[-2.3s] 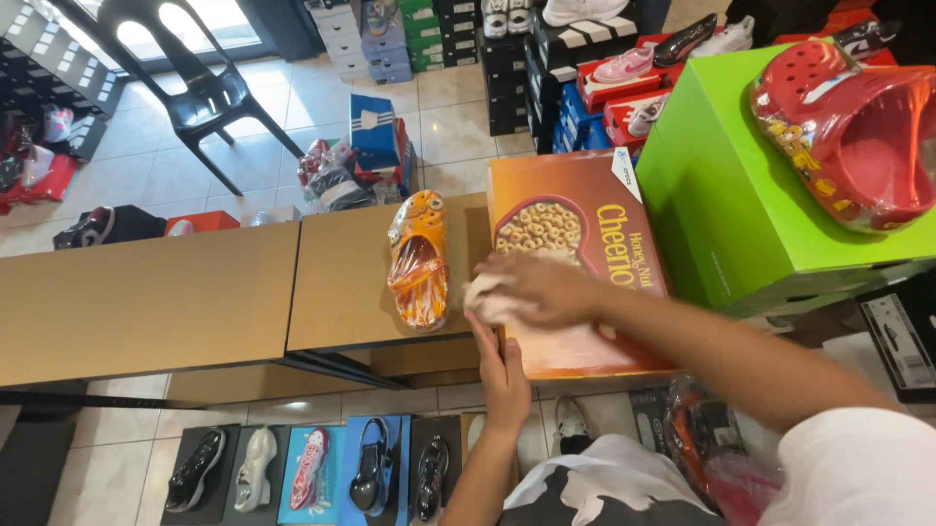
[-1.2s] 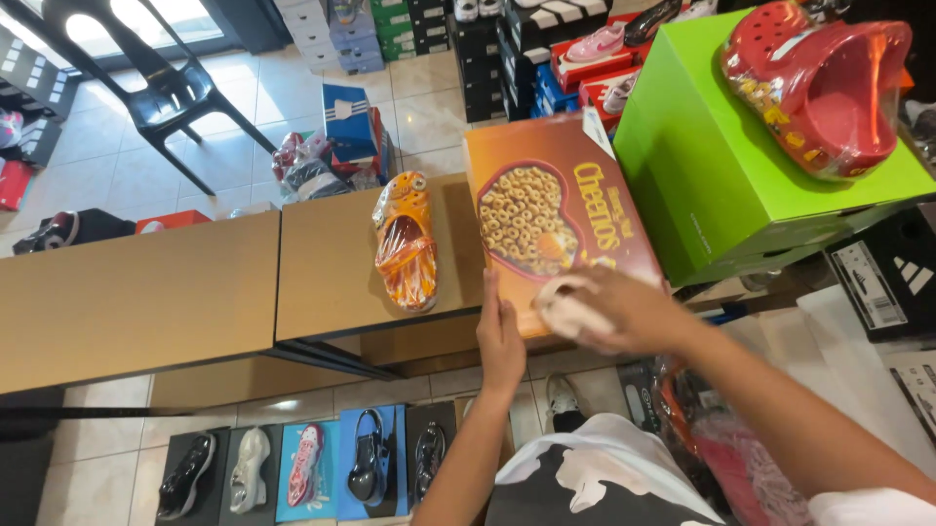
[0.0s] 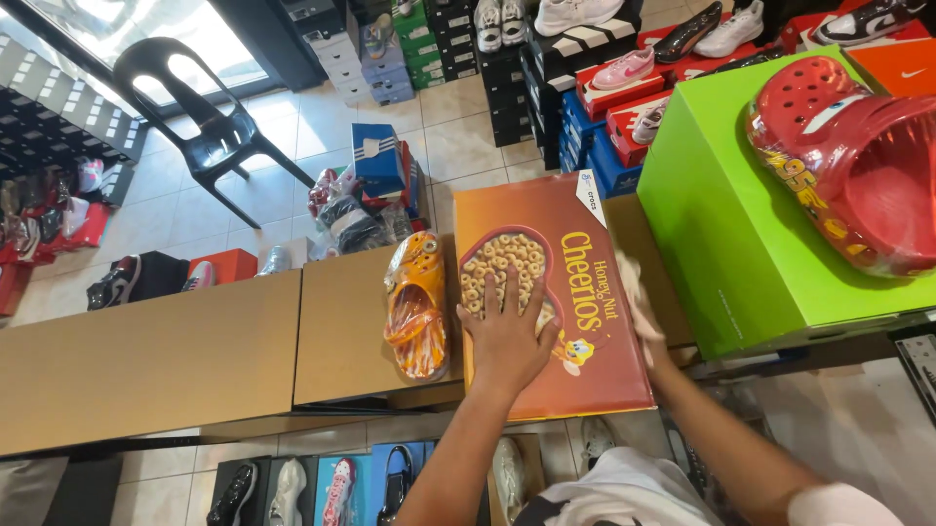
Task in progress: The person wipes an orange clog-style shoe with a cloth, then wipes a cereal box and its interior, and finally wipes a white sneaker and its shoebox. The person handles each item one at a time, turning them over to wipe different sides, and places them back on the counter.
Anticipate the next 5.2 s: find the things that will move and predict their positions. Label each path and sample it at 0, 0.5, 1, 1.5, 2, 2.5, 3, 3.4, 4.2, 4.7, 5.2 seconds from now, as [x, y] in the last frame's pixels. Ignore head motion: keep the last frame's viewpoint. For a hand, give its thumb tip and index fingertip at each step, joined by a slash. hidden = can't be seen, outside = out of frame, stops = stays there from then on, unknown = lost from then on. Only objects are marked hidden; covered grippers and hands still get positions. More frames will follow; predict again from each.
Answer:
pale peach cloth: [633, 297] [613, 242] [601, 209] [644, 413] [659, 401] [646, 401] [647, 415] [639, 418] [677, 414] [462, 397] [467, 260]
Honey Nut Cheerios box: [548, 297] [543, 302] [545, 310] [545, 309] [540, 308] [546, 306] [549, 311] [549, 311] [551, 309] [554, 322] [551, 304]
left hand: [555, 322]/[541, 283] [551, 327]/[537, 290] [552, 335]/[540, 297] [558, 335]/[540, 291] [552, 330]/[538, 291] [553, 342]/[538, 298] [555, 345]/[541, 302] [550, 346]/[540, 302] [551, 345]/[539, 296] [451, 409]/[450, 396] [468, 272]/[483, 258]
right hand: [623, 321]/[619, 318] [607, 250]/[600, 237] [612, 219]/[604, 198] [659, 429]/[657, 390] [647, 417]/[692, 394] [627, 407]/[685, 405] [633, 415]/[676, 408] [620, 403]/[659, 400] [666, 416]/[700, 402] [616, 418]/[623, 431] [604, 374]/[637, 308]

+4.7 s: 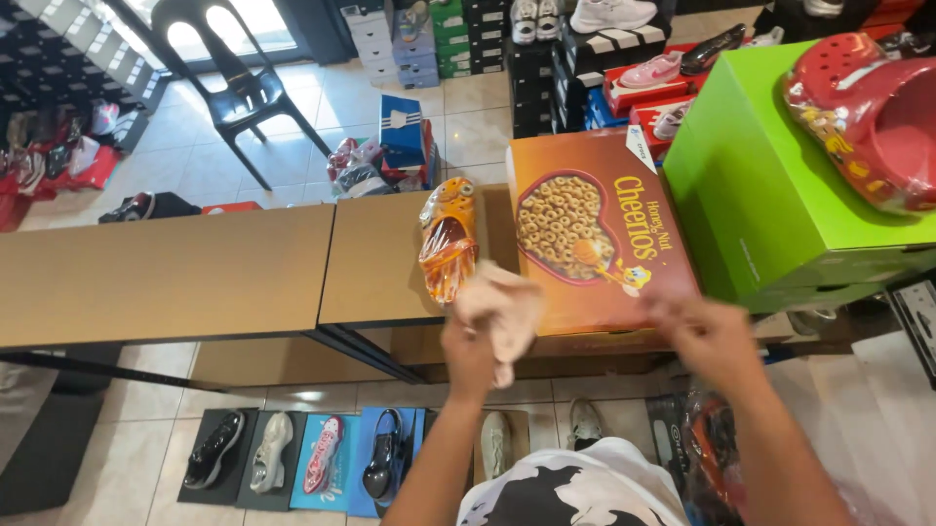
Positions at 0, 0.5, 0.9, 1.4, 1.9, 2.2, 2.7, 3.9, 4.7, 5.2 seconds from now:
pale peach cloth: [500, 310] [506, 197] [519, 269] [522, 134] [617, 126] [573, 146] [503, 177] [526, 280] [677, 118] [724, 66]
Honey Nut Cheerios box: [600, 234] [590, 232] [602, 237] [608, 226] [607, 224] [610, 229] [607, 231] [604, 219] [654, 216] [637, 208]
left hand: [489, 320]/[489, 309] [509, 204]/[519, 199] [519, 273]/[538, 268] [524, 110]/[526, 123] [637, 110]/[633, 127] [578, 143]/[567, 153] [501, 182]/[497, 171] [547, 292]/[517, 265] [674, 155]/[689, 104] [744, 100]/[738, 51]
right hand: [653, 320]/[658, 334] [635, 299]/[668, 243] [655, 297]/[675, 240] [654, 295]/[678, 233] [651, 297]/[676, 234] [656, 294]/[682, 236] [656, 290]/[679, 231] [640, 277]/[670, 228] [785, 276]/[820, 253] [778, 282]/[807, 265]

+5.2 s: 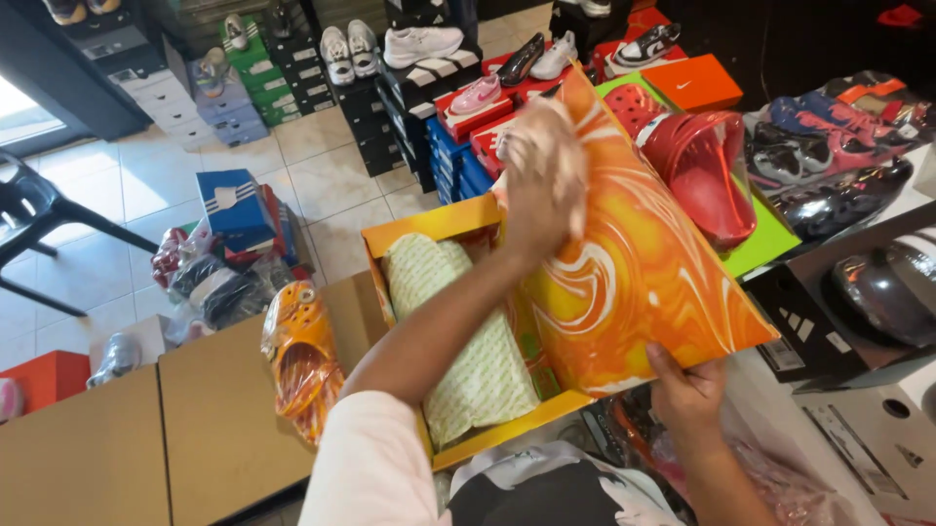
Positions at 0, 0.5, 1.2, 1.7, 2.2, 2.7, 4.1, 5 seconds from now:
pale peach cloth: [547, 153] [633, 204] [634, 331] [642, 262] [443, 294] [512, 319] [452, 275] [481, 306]
Honey Nut Cheerios box: [512, 314] [499, 315] [498, 320] [500, 309] [473, 309] stops
left hand: [574, 183]/[554, 138] [648, 244]/[641, 182] [607, 361]/[630, 349] [631, 307]/[654, 269] [448, 329]/[449, 287] [481, 355]/[481, 307] [481, 352]/[477, 319] [434, 291]/[425, 273]
right hand: [655, 354]/[672, 333] [665, 346]/[686, 313] [669, 357]/[689, 323] [661, 361]/[681, 331] [607, 431]/[615, 415] [525, 327]/[529, 300] [460, 291]/[434, 268] [497, 316]/[490, 266]

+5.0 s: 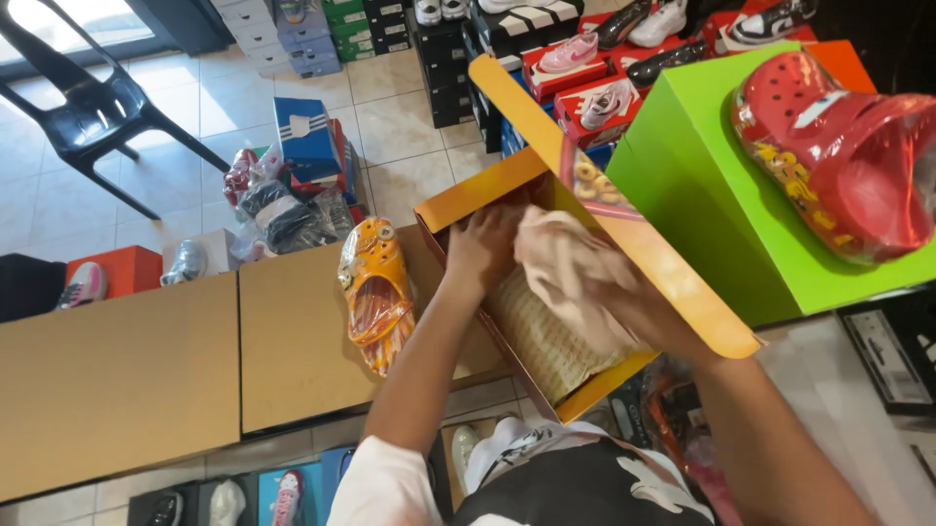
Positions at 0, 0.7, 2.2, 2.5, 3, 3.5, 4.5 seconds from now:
pale peach cloth: [570, 278] [747, 408] [670, 313] [670, 315] [653, 319] [635, 305] [627, 314]
Honey Nut Cheerios box: [548, 278] [563, 281] [590, 252] [591, 255] [580, 257] [574, 254] [603, 260]
left hand: [512, 250]/[503, 230] [479, 288]/[458, 233] [527, 282]/[507, 236] [524, 281]/[508, 238] [512, 281]/[497, 240] [507, 282]/[491, 245] [515, 337]/[503, 294]
right hand: [588, 291]/[587, 236] [758, 428]/[742, 354] [684, 325]/[681, 313] [682, 324]/[679, 311] [666, 330]/[660, 310] [640, 308]/[657, 285] [644, 329]/[646, 294]

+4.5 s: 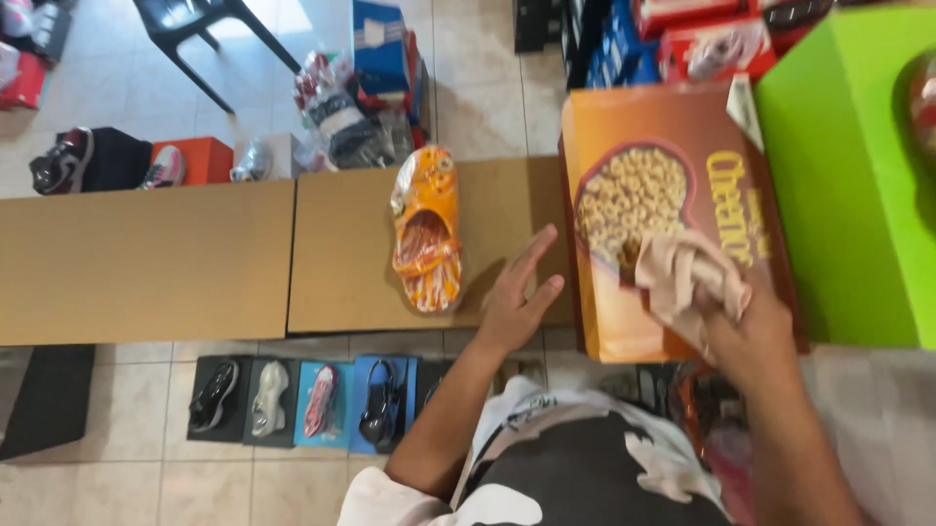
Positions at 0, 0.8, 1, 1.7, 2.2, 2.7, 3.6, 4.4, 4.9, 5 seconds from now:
pale peach cloth: [687, 283] [481, 290] [450, 274] [685, 258] [735, 271] [753, 274] [522, 475] outside [449, 431] [444, 415]
orange clog in plastic wrap: [426, 229] [424, 218] [412, 212] [609, 155] [690, 171] [703, 178] [638, 271] stops
left hand: [562, 285]/[558, 238] [444, 255]/[396, 230] [416, 252]/[384, 234] [607, 265]/[564, 189] [690, 266]/[654, 196] [709, 269]/[672, 197] [529, 495]/[506, 452] outside [438, 507]/[440, 504] [447, 490]/[450, 488]
right hand: [703, 302]/[714, 266] [497, 290]/[497, 284] [456, 267]/[461, 258] [699, 278]/[700, 248] [749, 289]/[754, 253] [780, 286]/[774, 256] outside/[541, 446] outside/[410, 507] [429, 415]/[434, 424] [427, 404]/[437, 408]

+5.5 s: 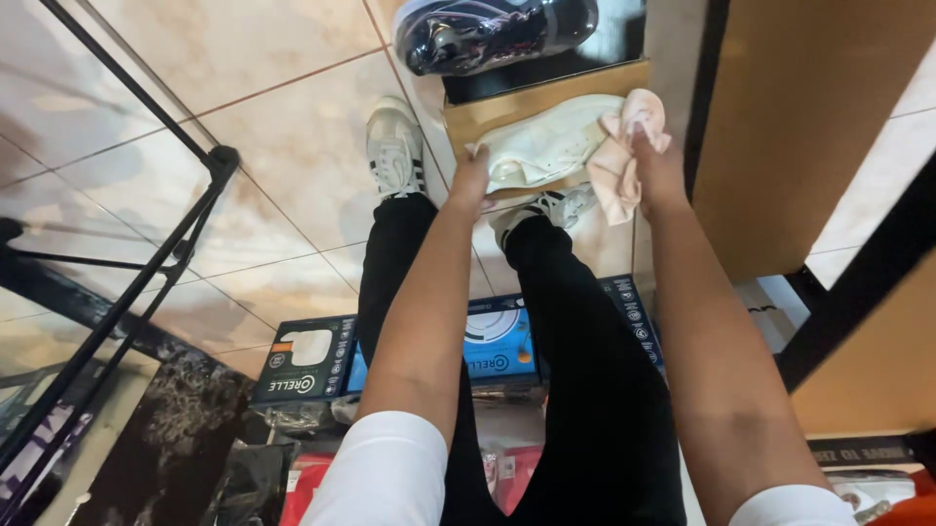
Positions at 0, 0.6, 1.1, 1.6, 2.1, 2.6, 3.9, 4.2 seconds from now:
pale peach cloth: [626, 153] [750, 295] hidden hidden hidden hidden hidden hidden
white sneaker in plastic wrap: [548, 142] [565, 218] outside hidden hidden hidden hidden hidden
left hand: [485, 144]/[474, 155] [463, 214]/[459, 204] unknown
right hand: [637, 131]/[656, 125] [783, 275]/[797, 251] unknown

